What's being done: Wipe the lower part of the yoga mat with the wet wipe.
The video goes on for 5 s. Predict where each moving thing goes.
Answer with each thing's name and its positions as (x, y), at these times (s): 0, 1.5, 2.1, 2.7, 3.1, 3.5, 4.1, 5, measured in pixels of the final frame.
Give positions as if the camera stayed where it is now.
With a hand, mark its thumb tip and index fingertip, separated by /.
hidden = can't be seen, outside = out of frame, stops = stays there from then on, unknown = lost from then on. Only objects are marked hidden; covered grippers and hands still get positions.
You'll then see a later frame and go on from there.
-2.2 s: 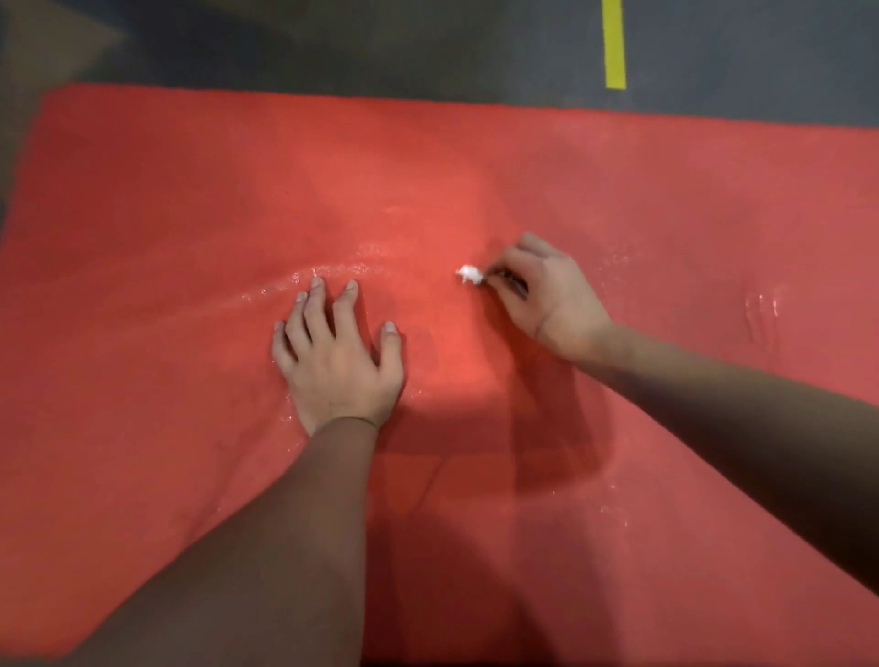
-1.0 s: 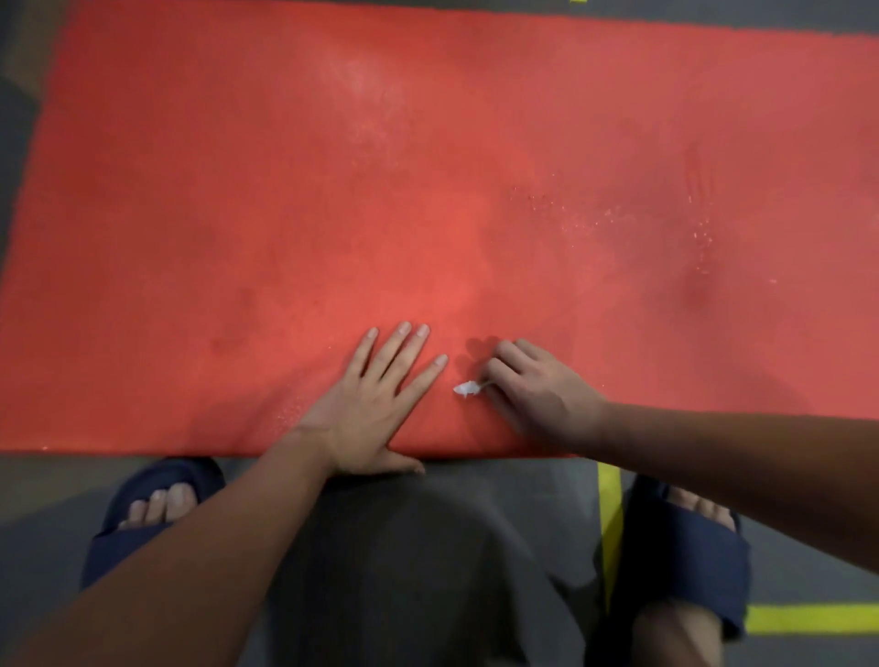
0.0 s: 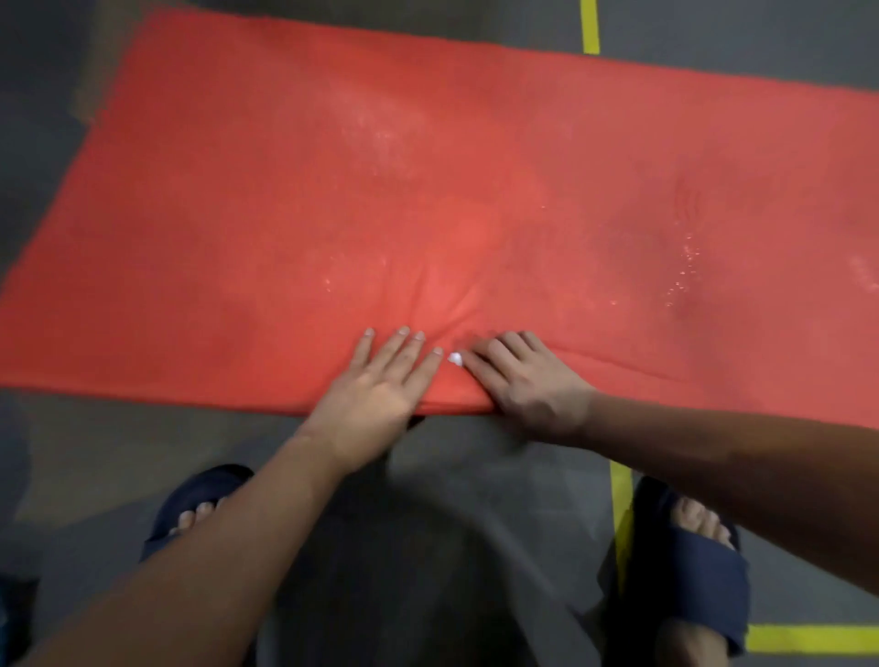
white wet wipe: (456, 359) (325, 422) (389, 410) (395, 412) (396, 356) (404, 309) (405, 255) (405, 162)
red yoga mat: (494, 227) (440, 222) stops
left hand: (399, 401)/(421, 357) (303, 410)/(297, 368) (350, 417)/(360, 395) (364, 414)/(366, 402) (375, 349)/(374, 347) (389, 300)/(389, 298) (384, 254)/(391, 248) (386, 158)/(394, 155)
right hand: (488, 381)/(469, 345) (339, 425)/(338, 420) (442, 438)/(427, 370) (474, 412)/(437, 370) (437, 395)/(426, 367) (458, 214)/(470, 194) (455, 217)/(468, 176) (460, 216)/(469, 174)

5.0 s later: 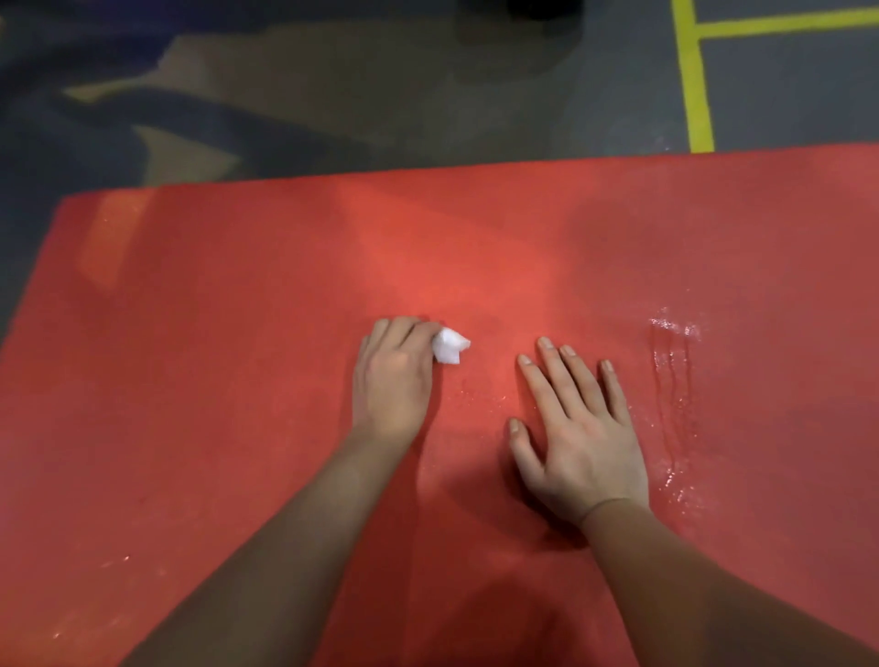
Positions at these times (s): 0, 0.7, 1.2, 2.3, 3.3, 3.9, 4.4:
white wet wipe: (448, 345) (467, 221) (475, 166) (484, 334) (481, 565) outside (512, 641)
left hand: (423, 347)/(435, 334) (446, 216)/(448, 219) (447, 167)/(452, 172) (460, 339)/(465, 338) (449, 571)/(456, 570) outside (482, 644)/(492, 641)
right hand: (522, 420)/(534, 356) (521, 417)/(532, 354) (520, 421)/(533, 351) (531, 408)/(526, 351) outside/(602, 485) (565, 631)/(597, 505) (587, 594)/(599, 499)

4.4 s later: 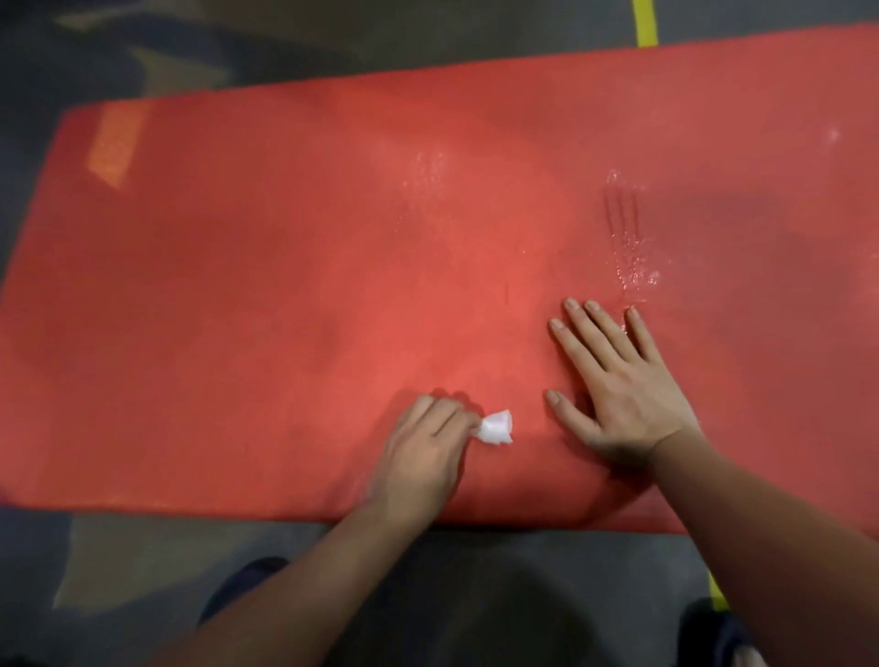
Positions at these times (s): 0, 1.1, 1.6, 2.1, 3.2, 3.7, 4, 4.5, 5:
white wet wipe: (494, 428) (488, 185) (494, 135) (492, 72) (521, 143) (510, 209) (525, 335) (501, 419) (507, 501)
left hand: (470, 432)/(478, 430) (469, 179)/(467, 192) (475, 130)/(478, 144) (470, 79)/(472, 80) (499, 147)/(501, 153) (488, 215)/(490, 223) (504, 354)/(512, 352) (479, 431)/(476, 434) (488, 512)/(484, 512)
right hand: (555, 390)/(563, 317) (565, 249)/(581, 207) (563, 249)/(580, 207) (563, 249)/(580, 209) (561, 253)/(580, 209) (557, 246)/(576, 204) (561, 265)/(574, 214) (552, 375)/(579, 292) (549, 375)/(578, 299)

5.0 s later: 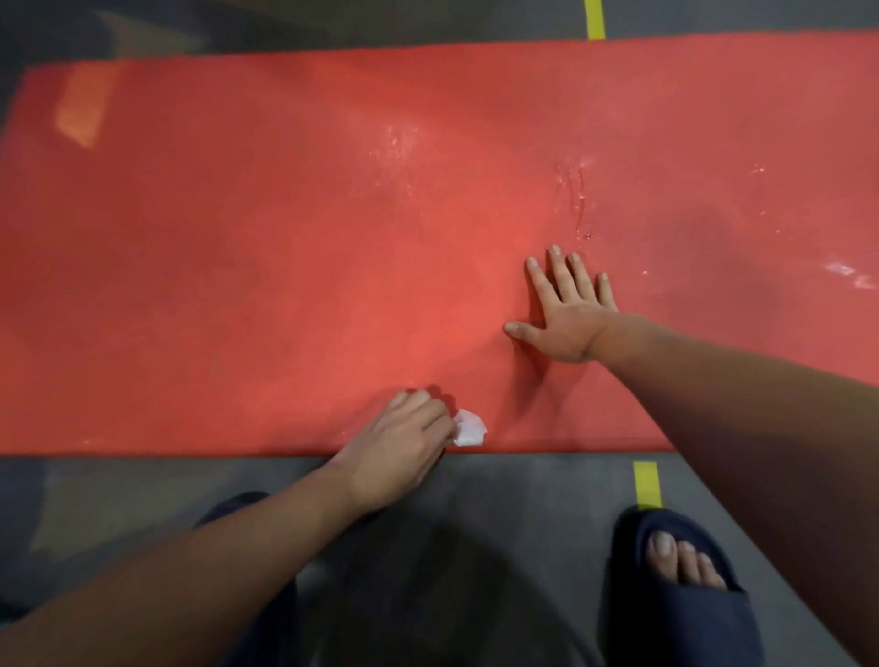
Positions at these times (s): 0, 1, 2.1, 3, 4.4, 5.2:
white wet wipe: (468, 428) (494, 415) (488, 245) (485, 127) (497, 39) (498, 132)
left hand: (451, 437)/(448, 438) (474, 407)/(475, 408) (468, 251)/(465, 251) (467, 131)/(465, 132) (480, 41)/(482, 45) (478, 140)/(481, 142)
right hand: (507, 323)/(533, 258) (509, 321)/(533, 258) (545, 208)/(552, 167) (549, 208)/(555, 160) stops

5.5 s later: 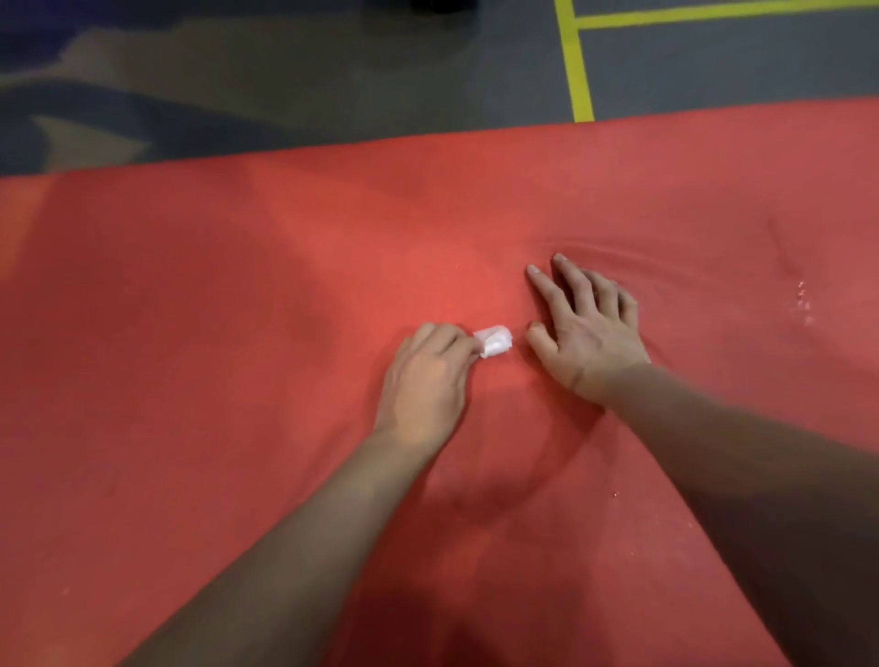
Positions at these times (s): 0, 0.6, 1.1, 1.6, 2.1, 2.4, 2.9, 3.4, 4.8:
white wet wipe: (492, 341) (485, 395) (491, 509) outside (519, 575) (518, 458) (512, 383) (508, 267) (496, 126)
left hand: (474, 356)/(476, 357) (457, 406)/(462, 407) (459, 520)/(466, 521) outside (489, 593)/(496, 583) (489, 454)/(494, 456) (481, 386)/(486, 388) (483, 268)/(485, 274) (467, 131)/(475, 134)
right hand: (534, 323)/(535, 267) (580, 435)/(594, 370) (572, 458)/(594, 391) (571, 465)/(594, 397) (572, 467)/(595, 398) (577, 447)/(596, 404) (577, 293)/(593, 262) (581, 267)/(604, 237) (575, 266)/(606, 211)

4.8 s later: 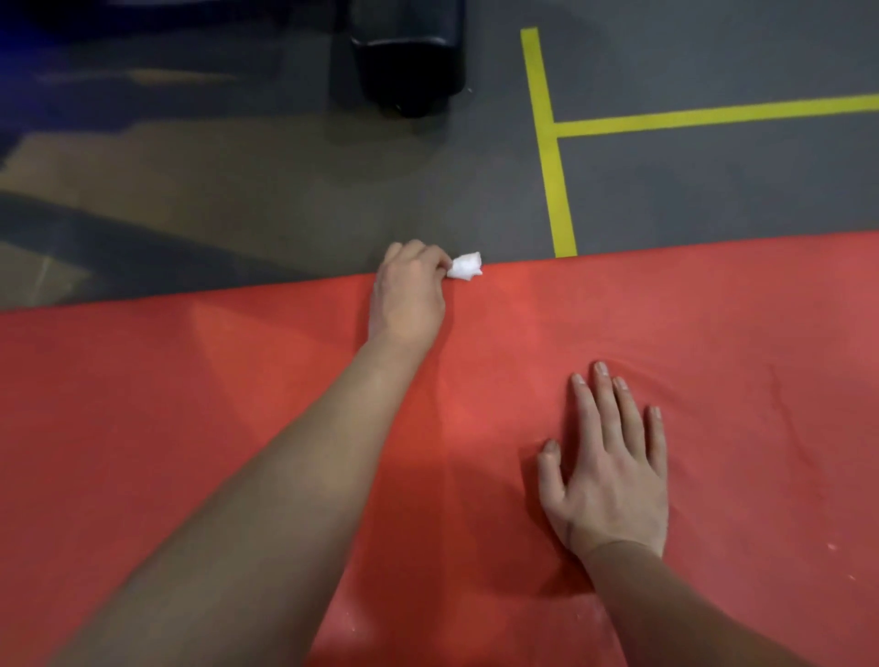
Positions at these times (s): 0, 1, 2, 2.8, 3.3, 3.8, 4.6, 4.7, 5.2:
white wet wipe: (464, 267) (492, 385) (478, 536) outside outside outside (528, 654) (509, 575) (494, 447)
left hand: (432, 274)/(441, 275) (459, 410)/(471, 403) (438, 547)/(451, 540) outside outside outside (496, 655)/(499, 638) (475, 577)/(483, 566) (466, 445)/(470, 443)
right hand: (555, 446)/(589, 377) (554, 443)/(588, 374) (549, 547)/(568, 463) outside outside outside (576, 500)/(600, 438) (573, 506)/(595, 442) (574, 502)/(600, 435)

